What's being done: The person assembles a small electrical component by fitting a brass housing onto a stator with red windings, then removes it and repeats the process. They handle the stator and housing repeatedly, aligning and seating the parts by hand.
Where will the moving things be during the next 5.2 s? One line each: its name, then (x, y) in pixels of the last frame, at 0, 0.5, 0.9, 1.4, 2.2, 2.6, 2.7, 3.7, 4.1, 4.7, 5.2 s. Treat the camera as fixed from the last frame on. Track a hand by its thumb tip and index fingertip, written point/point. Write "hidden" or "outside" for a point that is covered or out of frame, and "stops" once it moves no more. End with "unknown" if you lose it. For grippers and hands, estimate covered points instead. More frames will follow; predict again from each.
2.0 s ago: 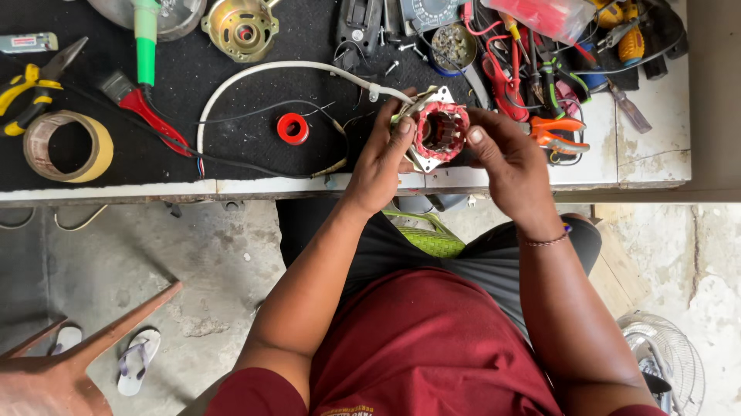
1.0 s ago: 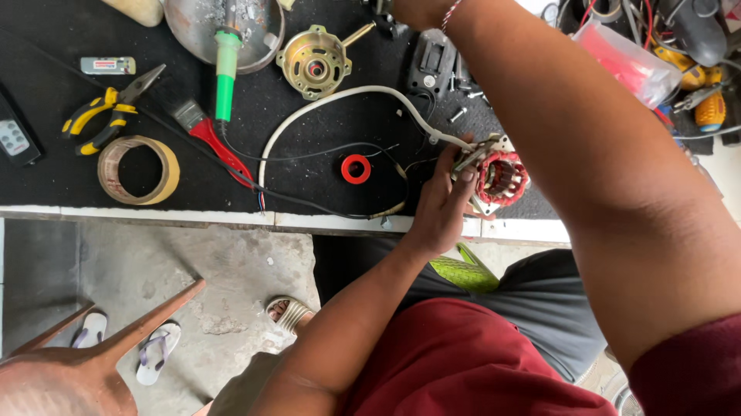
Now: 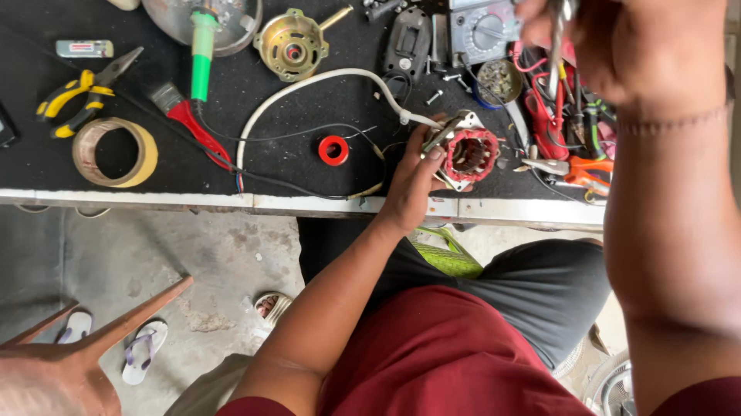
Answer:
stator with red windings and white cable: (465, 151) (468, 156) (467, 158) (465, 158) (448, 156) (445, 156) (442, 157) (456, 155) (464, 157) stops
metal rotor with steel shaft: (563, 16) (551, 188) (528, 198) (500, 175) hidden hidden hidden (479, 165) (494, 168) stops
left hand: (439, 149)/(445, 117) (442, 158)/(446, 119) (442, 161)/(449, 121) (443, 164)/(451, 121) (442, 155)/(448, 120) (438, 153)/(447, 121) (436, 154)/(445, 121) (440, 153)/(449, 118) (438, 156)/(450, 120) (442, 162)/(452, 121) (442, 161)/(450, 119)
right hand: outside/(548, 0) (574, 198)/(547, 167) (526, 228)/(530, 175) (519, 188)/(509, 165) (486, 157)/(487, 154) (486, 155)/(483, 151) (484, 155)/(485, 151) (497, 186)/(477, 161) (523, 204)/(524, 177) (520, 202)/(519, 185) (518, 194)/(523, 186)

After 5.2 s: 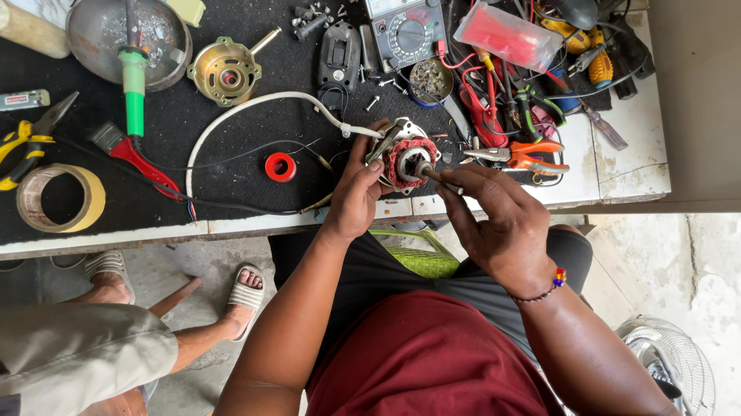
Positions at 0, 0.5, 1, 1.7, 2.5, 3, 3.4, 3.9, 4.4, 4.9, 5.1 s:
stator with red windings and white cable: (405, 157) (406, 160) (410, 159) (421, 152) (420, 149) (419, 158) (420, 149) stops
metal rotor with steel shaft: (417, 165) (416, 171) (418, 171) (424, 158) (428, 152) (425, 155) (427, 153) (423, 149) stops
brass motor housing with side pin: (227, 73) (227, 73) (227, 73) (227, 73) (227, 73) (223, 71) (237, 61) (336, 22) (552, 90) (537, 194) (517, 214)
left hand: (378, 162)/(384, 121) (380, 166)/(384, 123) (384, 168)/(383, 121) (391, 161)/(394, 119) (391, 148)/(402, 116) (394, 149)/(405, 131) (392, 147)/(404, 116) (390, 147)/(403, 116) stops
right hand: (441, 182)/(442, 174) (433, 187)/(437, 180) (440, 185)/(448, 181) (437, 158)/(485, 172) (335, 84)/(343, 54) (288, 84)/(273, 98) (273, 57)/(266, 74) (364, 20)/(384, 30) (595, 116)/(635, 85) (588, 209)/(594, 175) (563, 224)/(566, 198)

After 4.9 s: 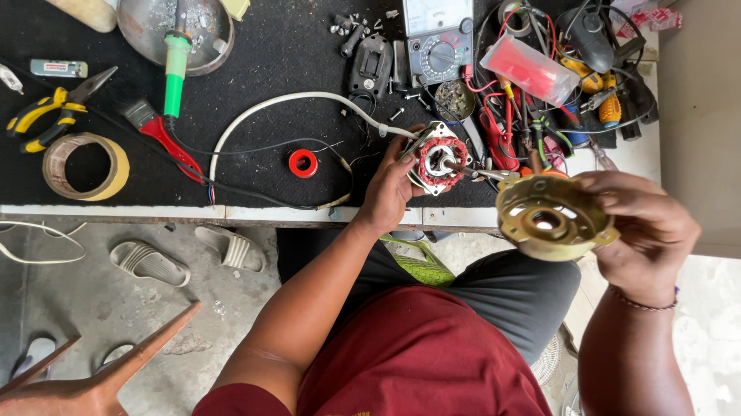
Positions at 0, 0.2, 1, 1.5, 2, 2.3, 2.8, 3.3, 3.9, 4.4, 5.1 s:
stator with red windings and white cable: (438, 158) (437, 158) (437, 157) (439, 156) (447, 158) (444, 157) (438, 156) (436, 157) (442, 158) (440, 157) (421, 149)
metal rotor with steel shaft: (443, 163) (442, 161) (442, 161) (445, 158) (457, 162) (458, 161) (450, 160) (450, 159) (450, 158) (447, 157) (424, 148)
brass motor housing with side pin: (550, 217) (528, 233) (566, 195) (552, 175) (537, 162) (507, 163) (480, 164) (482, 166) (536, 168) (544, 152) (483, 170)
left hand: (411, 158)/(423, 128) (411, 157)/(422, 127) (409, 156)/(418, 126) (411, 154)/(420, 125) (423, 159)/(423, 126) (423, 159)/(422, 125) (422, 156)/(426, 124) (421, 156)/(424, 126) (417, 154)/(423, 126) (413, 153)/(423, 125) (386, 148)/(399, 123)
right hand: (596, 235)/(605, 205) (570, 247)/(576, 224) (567, 198)/(560, 148) (615, 165)/(537, 146) (610, 162)/(531, 140) (536, 198)/(534, 126) (455, 203)/(511, 132) (457, 202)/(513, 133) (570, 186)/(559, 138) (531, 172)/(586, 124) (459, 191)/(477, 136)

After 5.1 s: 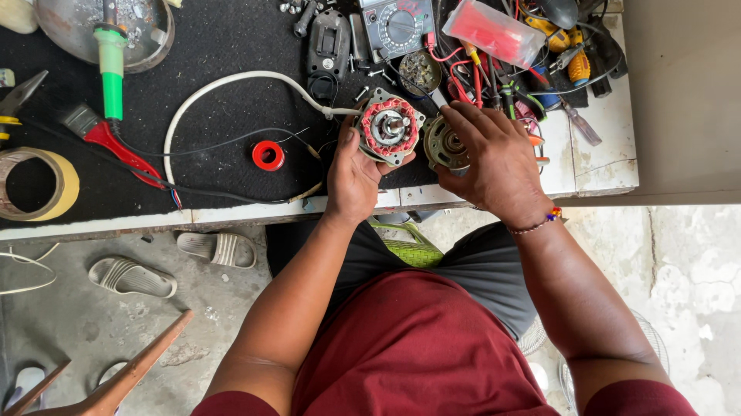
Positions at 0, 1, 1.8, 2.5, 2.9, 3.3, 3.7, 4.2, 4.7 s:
metal rotor with steel shaft: (391, 127) (396, 128) (396, 128) (397, 127) (395, 125) (404, 127) (409, 127) hidden hidden
brass motor housing with side pin: (453, 143) (436, 141) (436, 141) (449, 145) (503, 102) (558, 100) (460, 113) (424, 125) (414, 127)
left hand: (351, 131)/(363, 103) (358, 130)/(369, 104) (361, 130)/(371, 101) (363, 131)/(373, 103) (359, 131)/(372, 105) (368, 132)/(373, 102) stops
right hand: (432, 168)/(444, 109) (395, 146)/(399, 105) (392, 135)/(393, 111) (453, 178)/(440, 105) (499, 142)/(520, 64) (606, 121)/(562, 66) (456, 155)/(481, 67) (410, 158)/(434, 80) (398, 159)/(427, 87)

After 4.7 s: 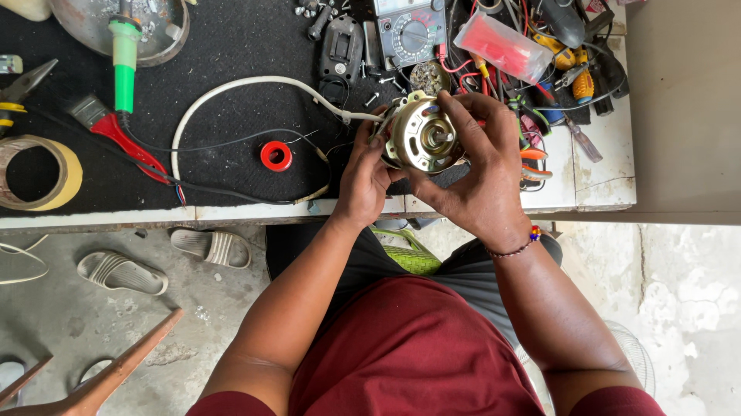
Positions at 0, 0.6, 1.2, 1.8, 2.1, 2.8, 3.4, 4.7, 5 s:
stator with red windings and white cable: (396, 132) (388, 130) (387, 132) (391, 132) (388, 133) (390, 131) (391, 133) (379, 125) (383, 123)
metal rotor with steel shaft: hidden (442, 140) (443, 141) (443, 141) (441, 143) (443, 146) (442, 148) (414, 169) (415, 167)
brass motor housing with side pin: (427, 135) (415, 136) (412, 138) (411, 137) (409, 138) (411, 139) (410, 141) (395, 149) (396, 147)
left hand: (380, 139)/(385, 108) (368, 135)/(385, 110) (371, 134)/(387, 109) (376, 137)/(384, 106) (372, 135)/(387, 108) (375, 134)/(389, 106) (372, 135)/(386, 110) (409, 168)/(380, 111) (410, 167)/(382, 109)
right hand: (409, 166)/(443, 96) (399, 164)/(430, 100) (392, 171)/(427, 101) (384, 173)/(420, 93) (383, 173)/(417, 95) (384, 174)/(417, 98) (383, 171)/(411, 101) (385, 182)/(397, 110) (383, 177)/(401, 111)

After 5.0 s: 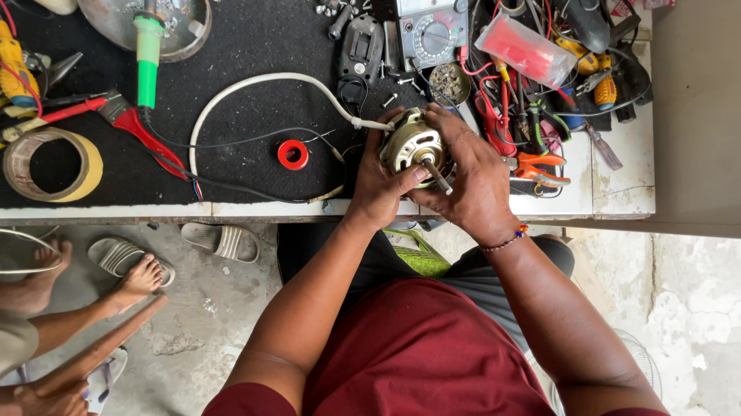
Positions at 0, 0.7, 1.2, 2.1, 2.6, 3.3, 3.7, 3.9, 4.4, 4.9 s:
stator with red windings and white cable: (403, 127) (430, 146) (447, 160) (433, 159) (432, 161) (436, 107) (424, 157) (419, 159) stops
metal rotor with steel shaft: (434, 172) (446, 204) (441, 221) (434, 213) (432, 214) (460, 183) (450, 198) (446, 193) hidden hidden
brass motor housing with side pin: (416, 151) (436, 169) (444, 185) (433, 182) (431, 182) (447, 140) (433, 176) stops
left hand: (429, 172)/(401, 112) (440, 200)/(421, 119) (440, 213)/(423, 137) (422, 198)/(425, 134) (419, 197)/(424, 133) (444, 163)/(399, 84) (437, 190)/(403, 144) (437, 186)/(395, 149) (428, 190)/(400, 143) (434, 194)/(408, 133)
right hand: (402, 181)/(423, 116) (446, 198)/(452, 131) (451, 210)/(463, 141) (436, 200)/(440, 135) (436, 205)/(446, 137) (530, 175)/(532, 148) (457, 200)/(459, 166) (440, 205)/(453, 163) (424, 200)/(447, 148) (424, 200)/(445, 145)

